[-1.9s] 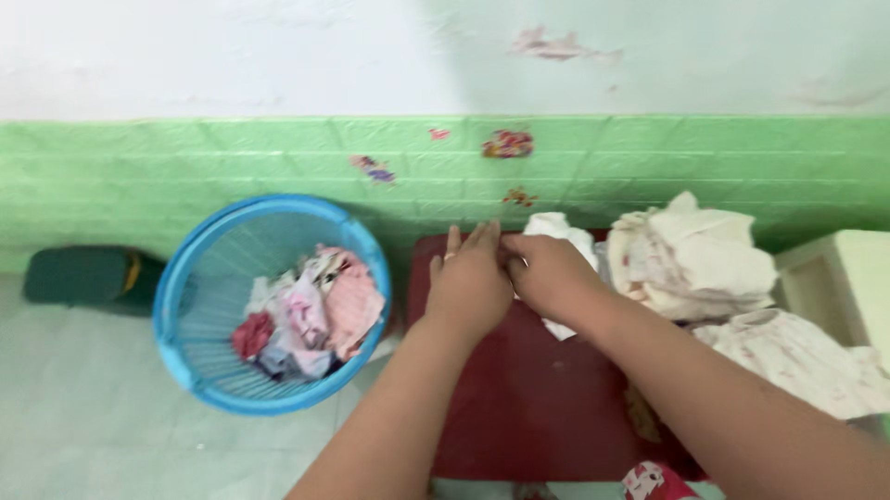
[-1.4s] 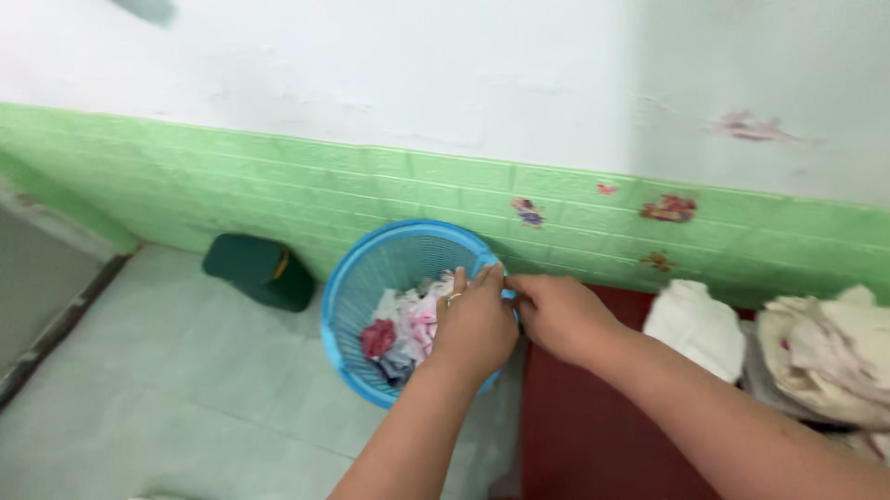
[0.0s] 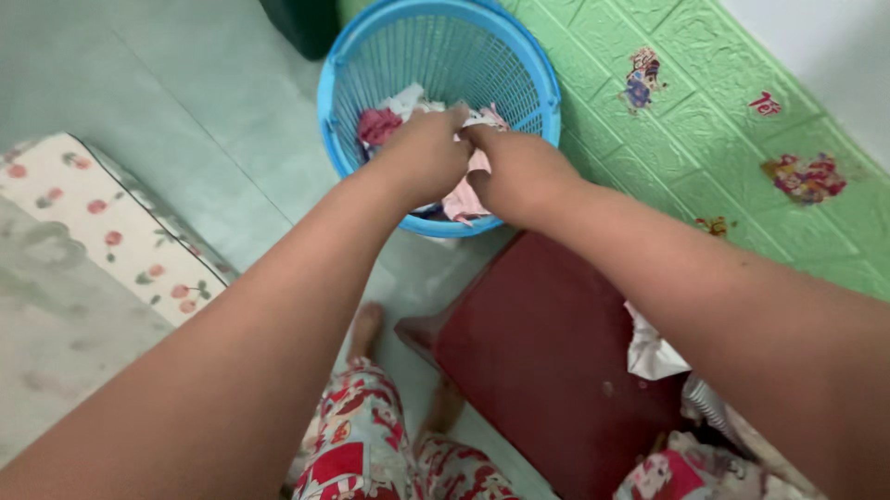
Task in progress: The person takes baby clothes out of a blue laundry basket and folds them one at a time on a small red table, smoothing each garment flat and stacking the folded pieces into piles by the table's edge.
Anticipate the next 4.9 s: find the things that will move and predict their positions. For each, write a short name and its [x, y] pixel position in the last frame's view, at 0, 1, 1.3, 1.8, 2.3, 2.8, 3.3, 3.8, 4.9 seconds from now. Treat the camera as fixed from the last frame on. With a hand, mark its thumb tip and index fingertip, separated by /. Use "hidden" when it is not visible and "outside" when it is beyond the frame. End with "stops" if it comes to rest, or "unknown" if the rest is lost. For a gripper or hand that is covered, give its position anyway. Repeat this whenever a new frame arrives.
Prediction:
pink striped baby garment: [469, 187] [469, 187] [477, 165] [487, 173] [478, 129] [488, 64] [506, 38] [490, 78] [512, 62]
left hand: [462, 143]/[462, 115] [426, 166]/[426, 156] [451, 195]/[456, 207] [469, 222]/[463, 228] [475, 129]/[477, 146] outside outside outside outside
right hand: [474, 179]/[462, 138] [417, 176]/[421, 154] [450, 208]/[453, 198] [482, 222]/[479, 213] [486, 146]/[487, 140] outside outside outside [556, 12]/[562, 12]

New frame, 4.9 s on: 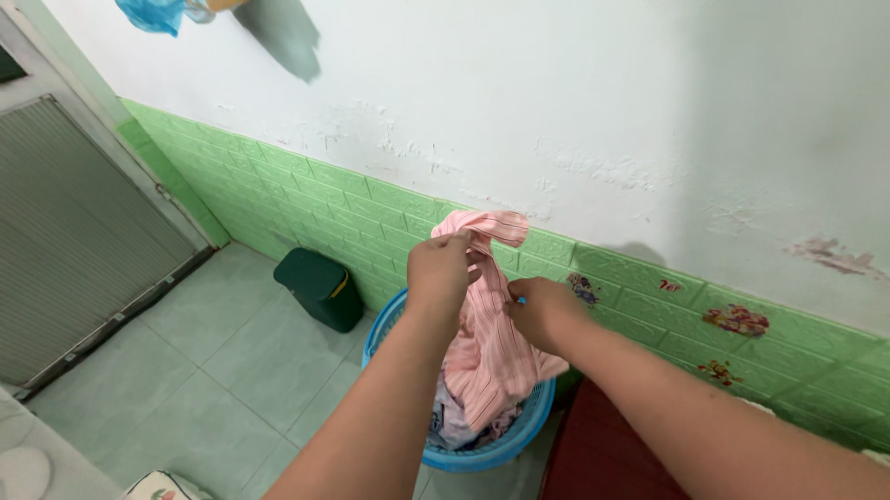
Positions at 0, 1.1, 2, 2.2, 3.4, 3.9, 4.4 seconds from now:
pink striped baby garment: [492, 331] [509, 330] [544, 355] [543, 340] [701, 341] [788, 377] [730, 368]
left hand: [467, 231]/[479, 242] [480, 230]/[486, 240] [518, 238]/[508, 228] [545, 239]/[519, 218] [661, 246]/[634, 235] [735, 260]/[720, 273] [749, 261]/[745, 253]
right hand: [506, 307]/[511, 301] [502, 236]/[501, 232] [545, 236]/[556, 256] [551, 258]/[544, 274] [845, 237]/[806, 243] outside outside

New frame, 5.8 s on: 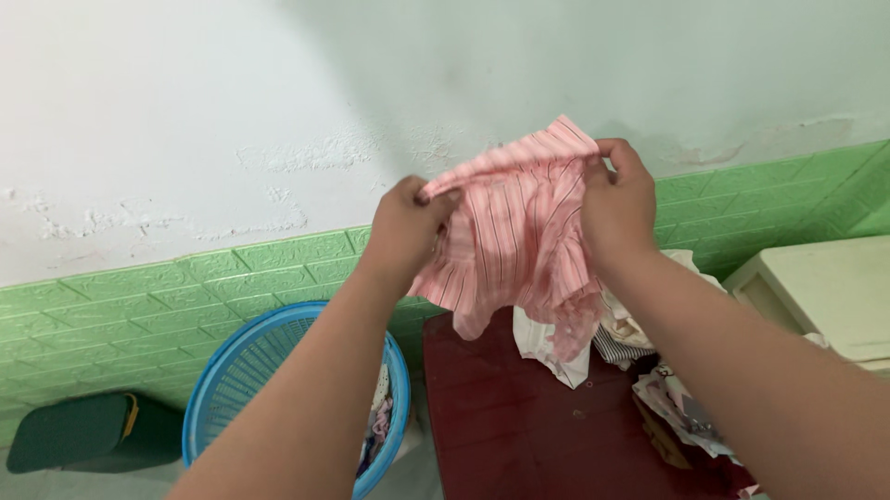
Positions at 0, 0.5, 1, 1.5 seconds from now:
pink striped baby garment: [515, 233] [508, 250] [513, 285] [531, 242]
left hand: [460, 195]/[445, 211] [450, 218]/[437, 193] [464, 260]/[451, 207] [451, 273]/[473, 253]
right hand: [587, 156]/[580, 159] [569, 203]/[564, 201] [571, 214]/[566, 206] [611, 238]/[600, 228]

